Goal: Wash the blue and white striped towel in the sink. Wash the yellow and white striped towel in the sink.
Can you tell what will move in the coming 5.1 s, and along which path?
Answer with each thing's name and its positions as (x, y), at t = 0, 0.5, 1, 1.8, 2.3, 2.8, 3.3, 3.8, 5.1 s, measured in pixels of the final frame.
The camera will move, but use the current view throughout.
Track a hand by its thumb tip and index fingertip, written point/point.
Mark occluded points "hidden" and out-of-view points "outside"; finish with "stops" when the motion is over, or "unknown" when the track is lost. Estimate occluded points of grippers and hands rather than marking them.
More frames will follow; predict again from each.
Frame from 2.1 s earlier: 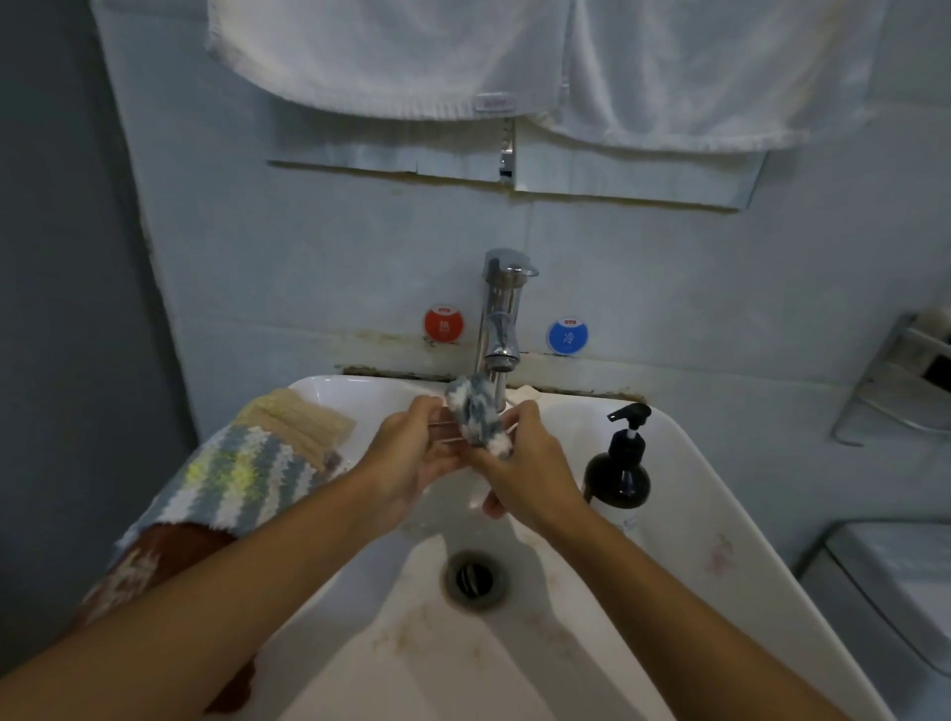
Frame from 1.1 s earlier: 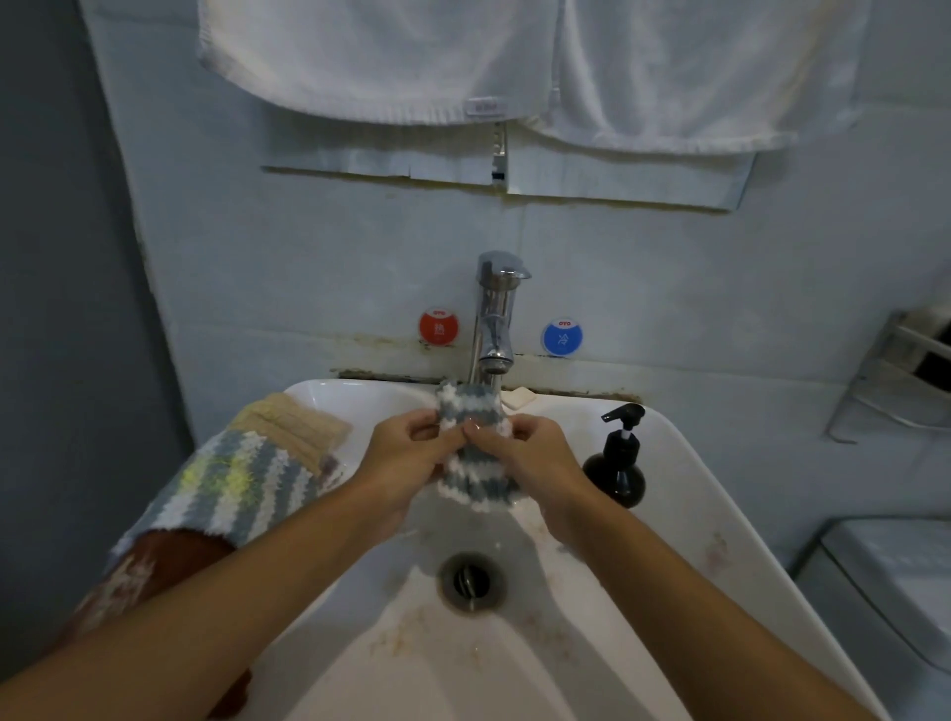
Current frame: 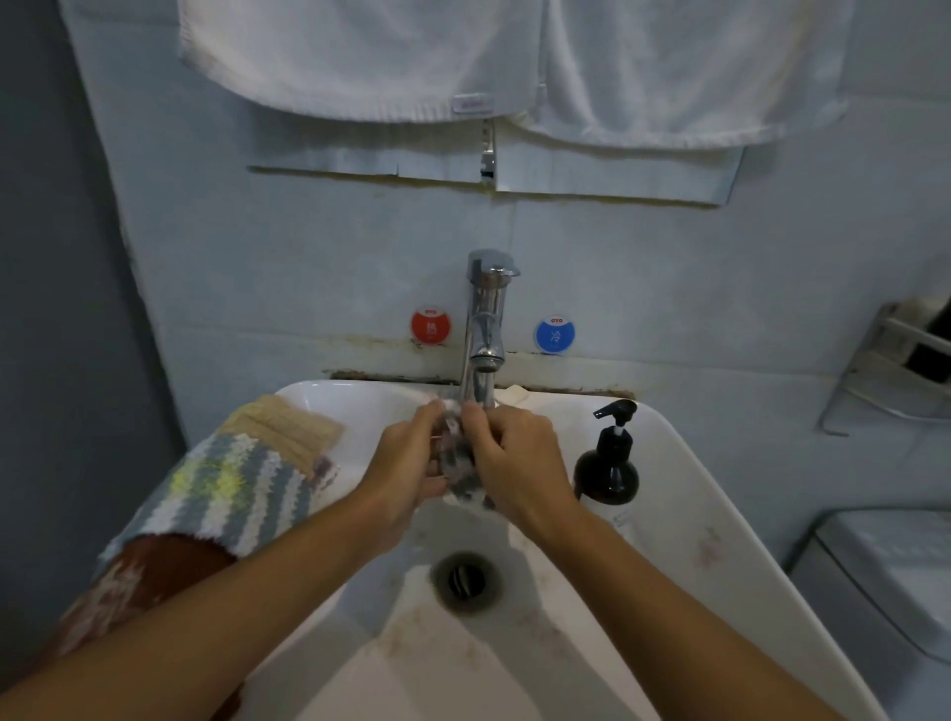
blue and white striped towel: (459, 453) (463, 444) (468, 441) (676, 439) (660, 449) (675, 451) stops
striped towel with yellow patch: (217, 491) (217, 491) (217, 491) (217, 491) (217, 491) (217, 491) (217, 491) (196, 480) (502, 469)
left hand: (441, 402)/(470, 421) (437, 410)/(458, 404) (422, 403)/(437, 438) (439, 429)/(455, 454) (448, 432)/(461, 462) (453, 408)/(444, 434) (118, 468)/(118, 464) (127, 506)/(143, 505) (429, 408)/(470, 434)
right hand: (465, 402)/(459, 441) (480, 397)/(465, 430) (513, 397)/(499, 409) (683, 393)/(700, 413) (654, 449)/(680, 436) (642, 479)/(635, 467) (317, 522)/(308, 512) (260, 488)/(249, 477) (531, 460)/(510, 385)

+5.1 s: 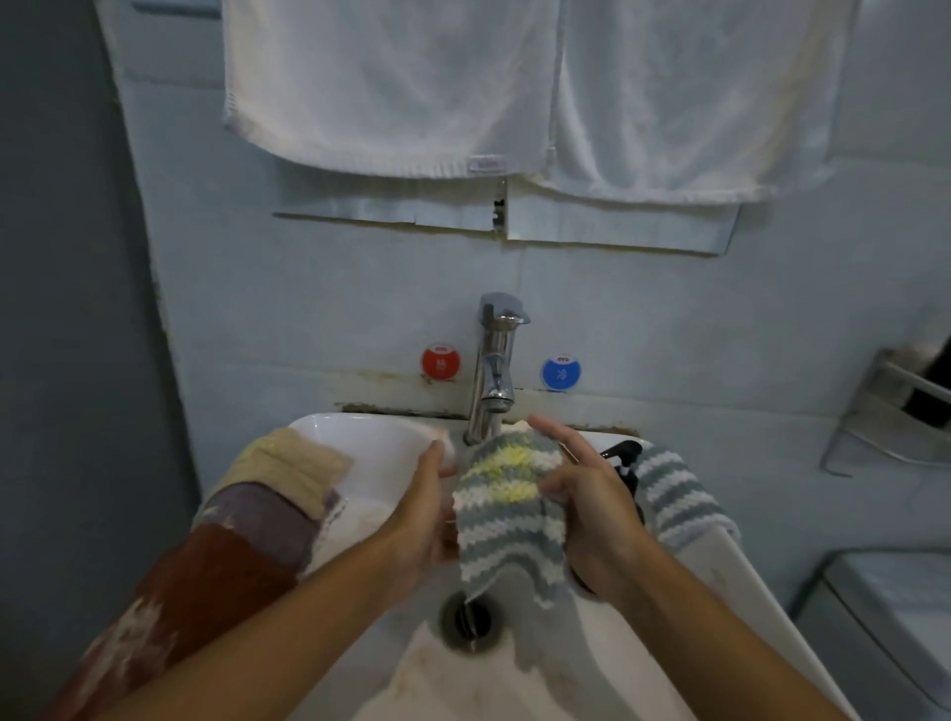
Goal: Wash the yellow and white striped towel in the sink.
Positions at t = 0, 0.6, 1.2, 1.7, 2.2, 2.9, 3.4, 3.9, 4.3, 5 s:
striped towel with yellow patch: (510, 508) (511, 511) (507, 515) (499, 506) (506, 504) (500, 511) (519, 521) (578, 504) (580, 503) (447, 534)
left hand: (439, 446)/(478, 471) (467, 436)/(471, 407) (469, 454)/(499, 431) (501, 524)/(478, 426) (508, 526)/(494, 437) (493, 517)/(490, 435) (531, 546)/(521, 459) (601, 510)/(590, 436) (602, 510)/(587, 436) (447, 562)/(485, 442)
right hand: (539, 500)/(519, 426) (540, 506)/(522, 436) (538, 498)/(513, 451) (551, 402)/(550, 360) (508, 307)/(507, 297) (513, 301)/(510, 288) (629, 390)/(623, 395) (600, 417)/(596, 420) (598, 433)/(591, 429) (497, 432)/(503, 458)

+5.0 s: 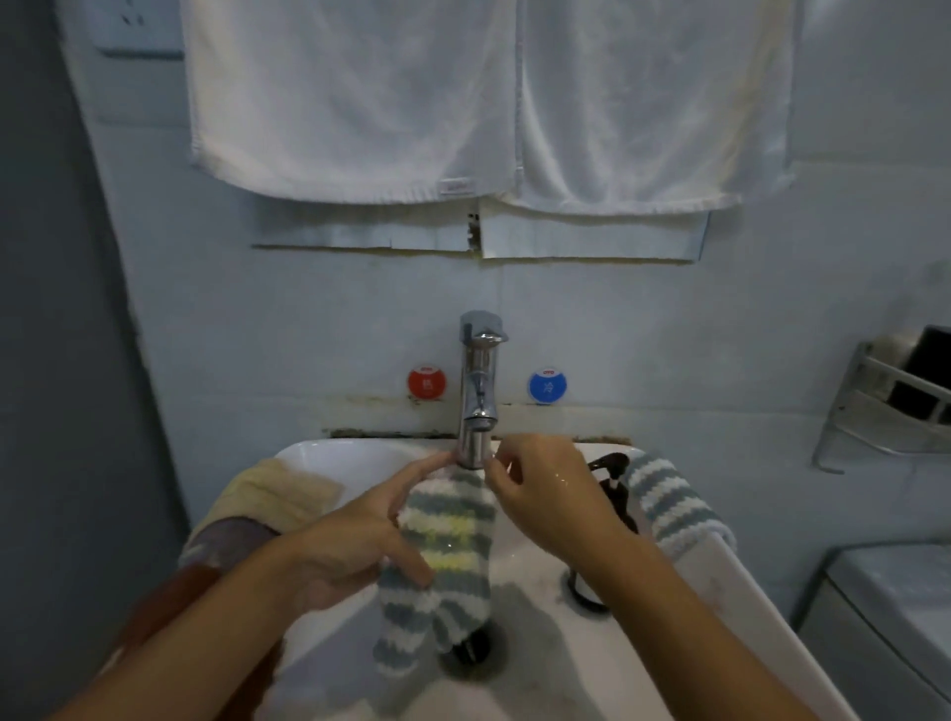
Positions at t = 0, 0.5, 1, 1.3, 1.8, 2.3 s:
striped towel with yellow patch: (440, 557) (438, 621) (429, 589) (438, 542) (469, 517) hidden
left hand: (436, 590)/(470, 463) (413, 620)/(477, 500) (412, 622)/(433, 582) (401, 542)/(384, 539) (427, 454)/(470, 473) (457, 477)/(483, 501)
right hand: (482, 452)/(489, 478) (450, 526)/(439, 556) (478, 505)/(470, 523) (517, 476)/(500, 478) (501, 466)/(452, 483) (470, 489)/(455, 503)

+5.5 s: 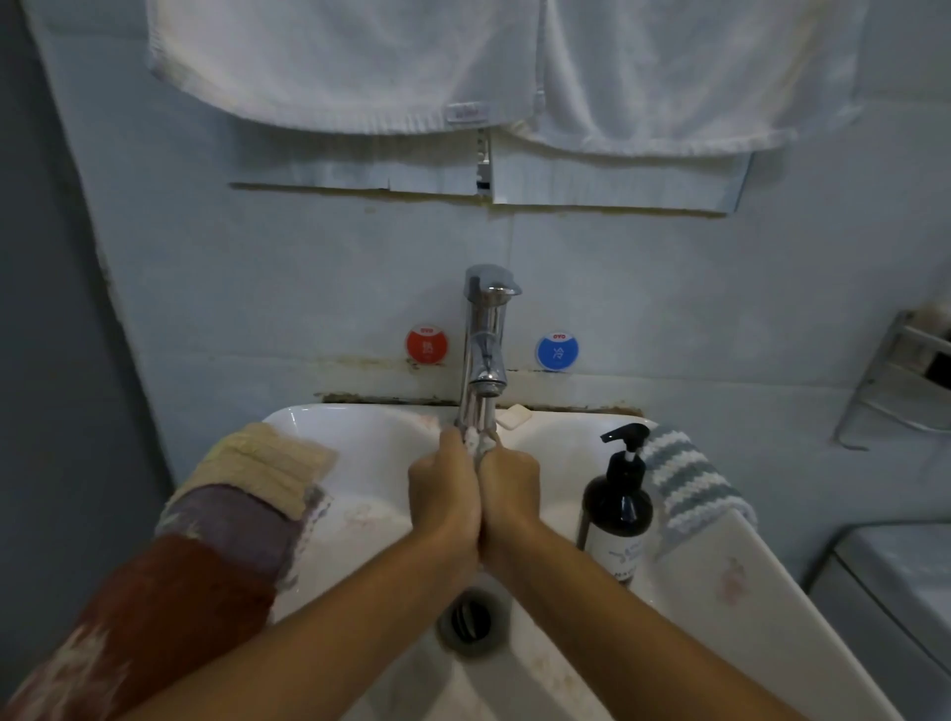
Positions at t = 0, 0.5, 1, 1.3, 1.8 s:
striped towel with yellow patch: (474, 443) (476, 446) (460, 455) (460, 474) (417, 465)
left hand: (449, 426)/(484, 452) (454, 434)/(489, 458) (464, 439)/(483, 458) (373, 390)/(396, 413) (425, 341)/(408, 370)
right hand: (463, 430)/(443, 459) (454, 427)/(435, 462) (471, 437)/(448, 464) (535, 442)/(515, 461) (457, 435)/(433, 442)

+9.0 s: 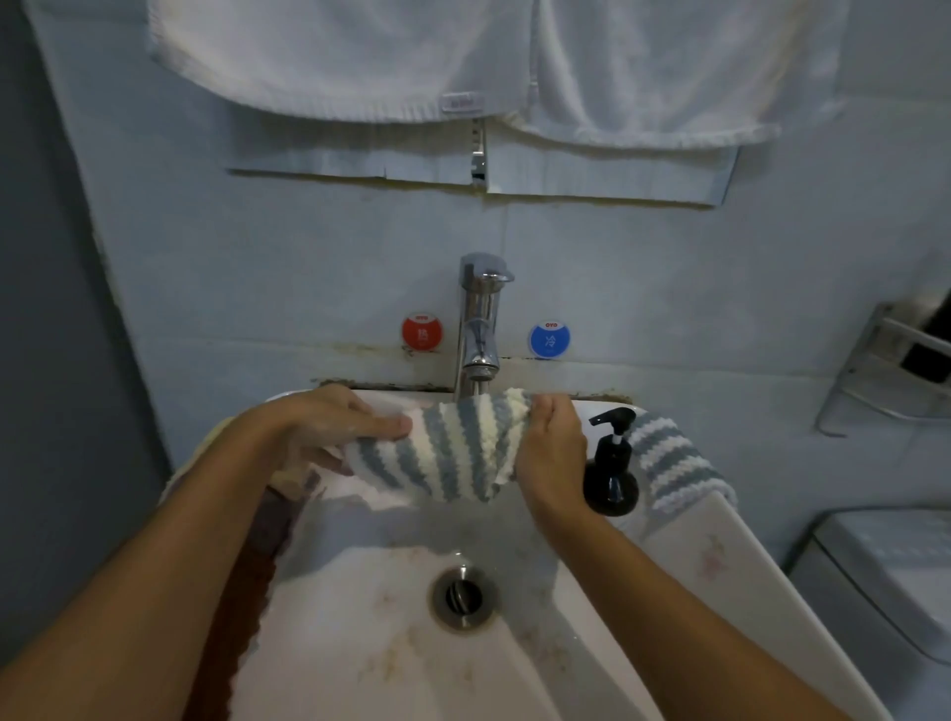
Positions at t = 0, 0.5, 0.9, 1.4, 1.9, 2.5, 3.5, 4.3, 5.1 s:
striped towel with yellow patch: (446, 447) (464, 472) (494, 435) (466, 444) (454, 451) (452, 442) (461, 474) (465, 475) (455, 469)
left hand: (417, 427)/(399, 450) (449, 411)/(478, 429) (475, 415)/(498, 442) (446, 416)/(470, 443) (449, 425)/(466, 439) (452, 435)/(468, 458) (453, 402)/(481, 434) (441, 414)/(472, 436) (404, 354)/(417, 374)
right hand: (548, 389)/(522, 407) (485, 411)/(445, 434) (482, 421)/(468, 435) (464, 427)/(442, 449) (456, 416)/(433, 440) (452, 396)/(440, 446) (463, 415)/(440, 437) (463, 419)/(444, 444) (476, 408)/(453, 428)

